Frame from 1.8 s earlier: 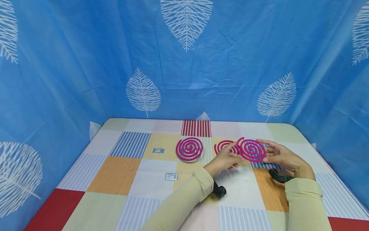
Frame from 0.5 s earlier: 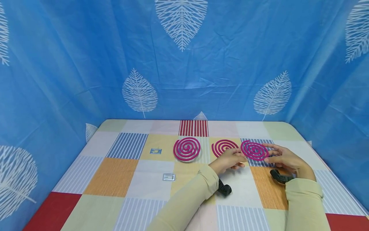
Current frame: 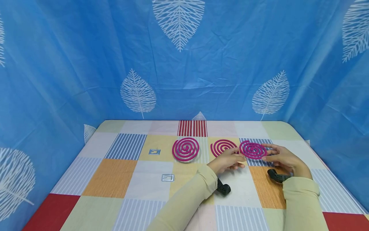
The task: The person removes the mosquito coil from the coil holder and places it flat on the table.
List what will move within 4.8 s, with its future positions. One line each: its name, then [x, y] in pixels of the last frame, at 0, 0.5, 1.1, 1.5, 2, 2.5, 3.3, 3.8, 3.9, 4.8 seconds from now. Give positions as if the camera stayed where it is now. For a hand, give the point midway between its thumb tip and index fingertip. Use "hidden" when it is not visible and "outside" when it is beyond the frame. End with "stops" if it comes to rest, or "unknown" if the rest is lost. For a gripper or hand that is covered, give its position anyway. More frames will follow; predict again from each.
left hand: [245, 155] [246, 154] [240, 147] [238, 146] [230, 142] [220, 139] [199, 135] [190, 137] [188, 137] [178, 139]
right hand: [265, 152] [264, 153] [265, 152] [263, 147] [259, 140] [253, 136] [241, 132] [228, 135] [227, 135] [213, 145]

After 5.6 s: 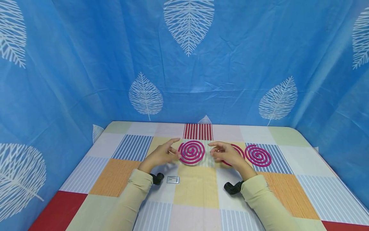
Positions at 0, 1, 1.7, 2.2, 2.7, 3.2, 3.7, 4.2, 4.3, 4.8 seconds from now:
pink spiral mosquito coil: [191, 152] [191, 153] [191, 151] [192, 149] [191, 146] [193, 144] [196, 142] [199, 141] [200, 142] [207, 147]
left hand: [181, 148] [180, 153] [180, 152] [182, 149] [182, 147] [184, 144] [186, 141] [190, 141] [190, 141] [197, 146]
right hand: [211, 150] [204, 152] [204, 151] [205, 149] [205, 146] [206, 144] [209, 141] [212, 140] [213, 141] [219, 145]

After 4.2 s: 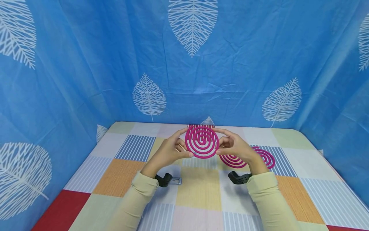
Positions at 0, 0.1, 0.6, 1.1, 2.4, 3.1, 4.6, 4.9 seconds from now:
pink spiral mosquito coil: [202, 142] [203, 142] [209, 147] [214, 153] [228, 164] [235, 169] [238, 180] [239, 182]
left hand: [192, 141] [193, 142] [200, 146] [206, 151] [219, 162] [224, 166] [227, 178] [226, 180]
right hand: [215, 141] [216, 141] [222, 146] [226, 151] [239, 161] [248, 166] [249, 175] [250, 176]

